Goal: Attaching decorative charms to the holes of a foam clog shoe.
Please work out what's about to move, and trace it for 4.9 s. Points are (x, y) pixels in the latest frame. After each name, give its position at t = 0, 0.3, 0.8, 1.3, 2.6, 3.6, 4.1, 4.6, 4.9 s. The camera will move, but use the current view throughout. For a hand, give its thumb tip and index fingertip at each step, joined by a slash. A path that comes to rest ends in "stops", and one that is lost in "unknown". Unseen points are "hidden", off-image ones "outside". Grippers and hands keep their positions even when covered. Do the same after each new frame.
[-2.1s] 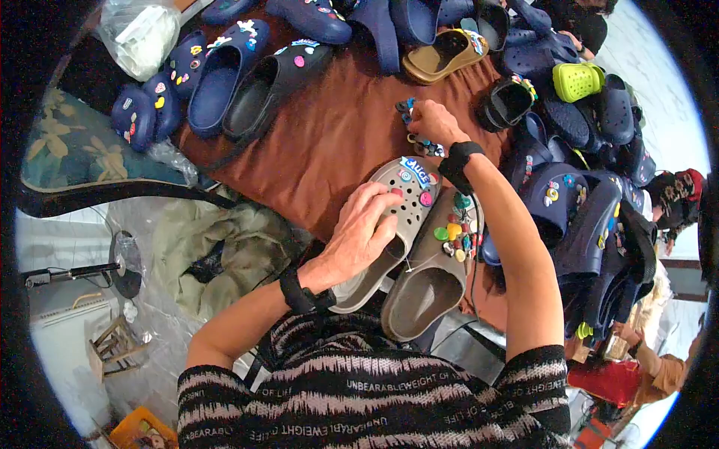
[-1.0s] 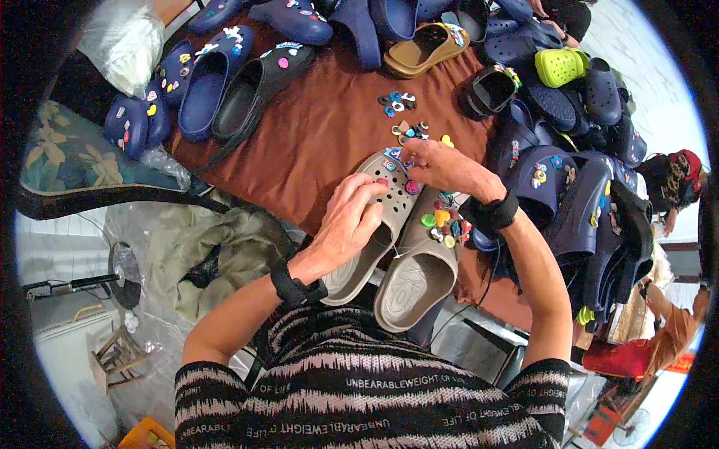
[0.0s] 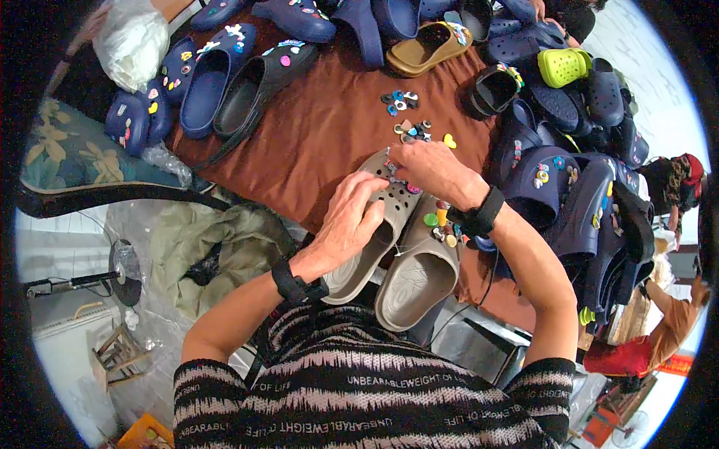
left hand: (379, 207)/(381, 185) (377, 206)/(378, 178) (373, 204)/(379, 179) (372, 211)/(382, 183) (377, 214)/(385, 187) (379, 213)/(366, 168) (380, 212)/(368, 168) (378, 213)/(370, 170) (381, 212)/(373, 170)
right hand: (400, 172)/(398, 166) (396, 172)/(399, 171) (394, 173)/(398, 174) (440, 125)/(440, 121) (386, 118)/(394, 108) (386, 156)/(382, 150) (382, 173)/(378, 167) (378, 173)/(377, 165) (380, 173)/(370, 152)

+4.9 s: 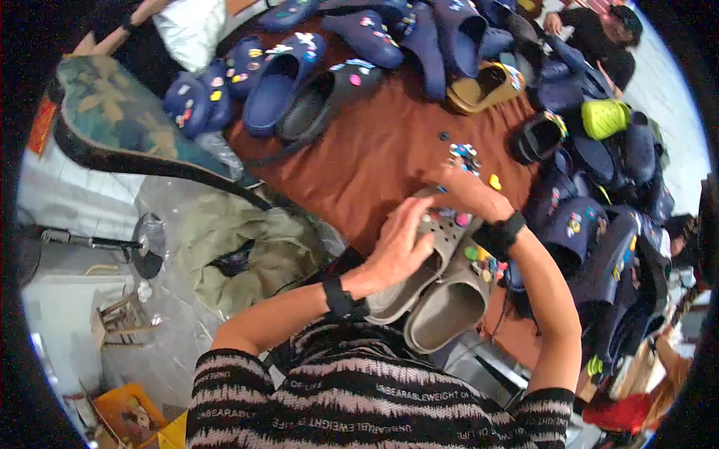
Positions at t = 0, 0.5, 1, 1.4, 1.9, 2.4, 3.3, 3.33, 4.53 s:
left hand: (426, 239)/(425, 199) (431, 236)/(432, 200) (428, 237)/(429, 204) (428, 239)/(424, 207) (426, 236)/(431, 219) (428, 243)/(432, 233) stops
right hand: (429, 203)/(422, 181) (432, 205)/(425, 185) (432, 200)/(429, 179) (431, 208)/(429, 180) (431, 212)/(430, 181) (437, 194)/(439, 192) (432, 206)/(429, 191) (431, 206)/(429, 191) (435, 203)/(436, 179)

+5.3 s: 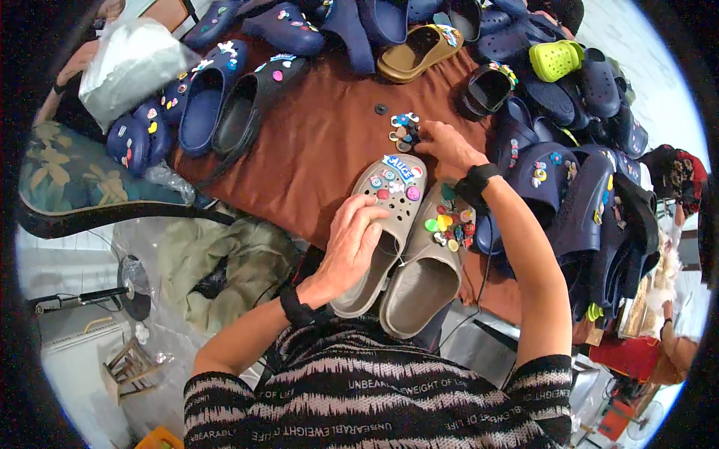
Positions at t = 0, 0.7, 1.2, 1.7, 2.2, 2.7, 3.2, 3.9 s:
small white charm: hidden (428, 143) (409, 210) (408, 213) (400, 211) (396, 208) (401, 208) (409, 208)
right hand: (419, 149)/(422, 133) (432, 144)/(430, 138) (413, 214)/(405, 210) (413, 214)/(415, 207) (404, 212)/(413, 202) (399, 213)/(410, 206) (411, 206)/(413, 199) (413, 209)/(412, 201)

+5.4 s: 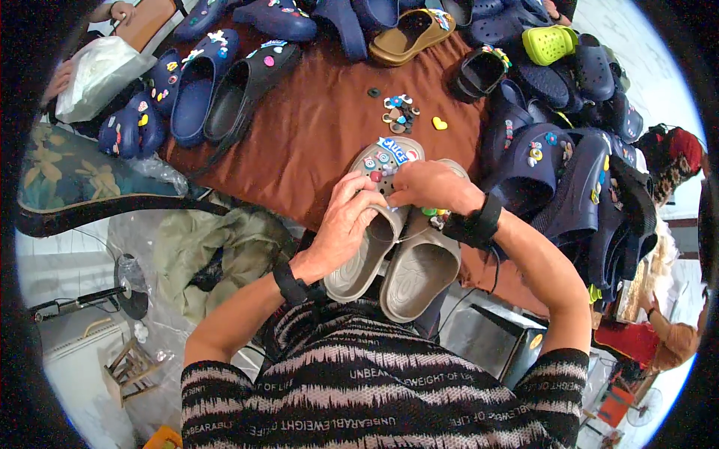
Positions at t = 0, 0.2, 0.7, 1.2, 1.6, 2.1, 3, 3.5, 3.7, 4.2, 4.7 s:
small round whitish charm: hidden hidden hidden hidden (423, 115) (415, 155) (401, 187) hidden hidden hidden (405, 192)
left hand: (374, 213)/(381, 205) (373, 214)/(378, 207) (382, 213)/(383, 202) (386, 209)/(384, 202) (387, 210)/(385, 202) (386, 208)/(383, 200) (383, 207)/(382, 200) (381, 206)/(381, 201) (378, 205)/(378, 202) (376, 202)/(381, 198) (384, 203)/(387, 199)
right hand: (392, 204)/(406, 196) (387, 199)/(396, 194) (415, 173)/(422, 165) (421, 118)/(414, 105) (424, 114)/(420, 117) (416, 159)/(414, 160) (407, 195)/(408, 187) (396, 193)/(401, 186) (388, 191)/(392, 189) (406, 189)/(411, 183) (413, 125)/(405, 118)

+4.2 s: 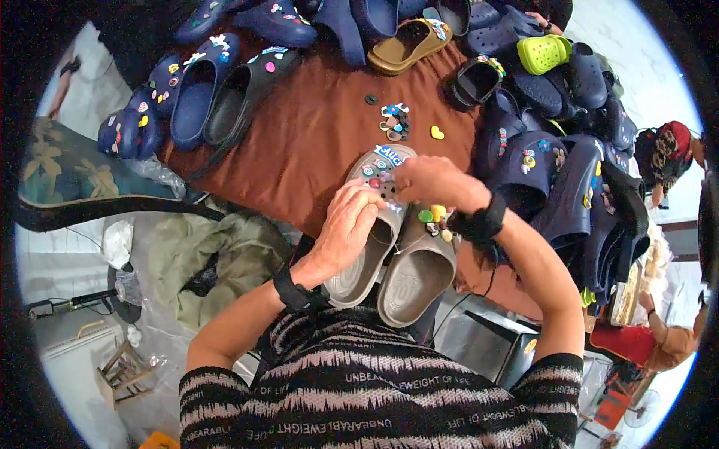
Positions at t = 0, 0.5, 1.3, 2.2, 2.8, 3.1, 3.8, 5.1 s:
small pink and white charm: hidden hidden (425, 137) (410, 153) (393, 189) (393, 184) (389, 187) (394, 189)
right hand: (402, 196)/(406, 190) (409, 133)/(401, 126) (434, 139)/(433, 143) (418, 158)/(420, 155) (401, 189)/(395, 183) (402, 187)/(397, 180) (395, 188)/(390, 181) (412, 129)/(405, 122)

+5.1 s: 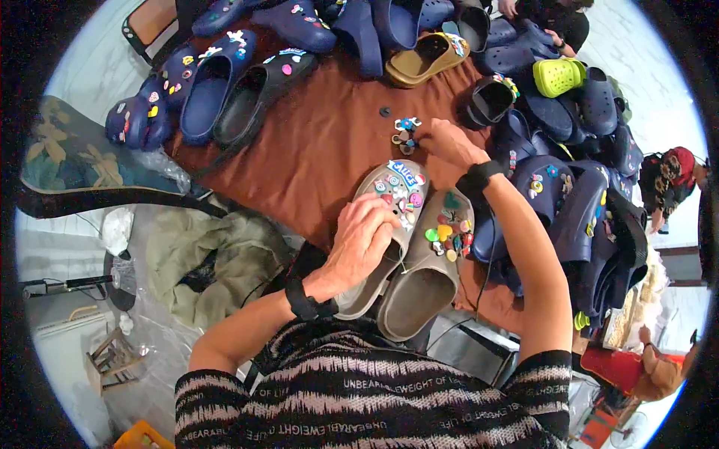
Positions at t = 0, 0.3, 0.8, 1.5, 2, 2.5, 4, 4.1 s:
bright blue and white charm: hidden hidden (411, 135) (388, 164) (294, 179) (218, 201) hidden hidden
left hand: (391, 227)/(394, 225) (387, 228)/(393, 225) (388, 228)/(394, 225) (372, 188)/(371, 186) (282, 183)/(288, 185) (215, 204)/(220, 202) (190, 160)/(191, 155) (187, 156)/(189, 151)
right hand: (423, 144)/(417, 136) (418, 143)/(410, 133) (416, 144)/(415, 136) (393, 162)/(393, 156) (358, 177)/(363, 180) (364, 183)/(377, 190) (381, 193)/(392, 201) (382, 193)/(394, 201)

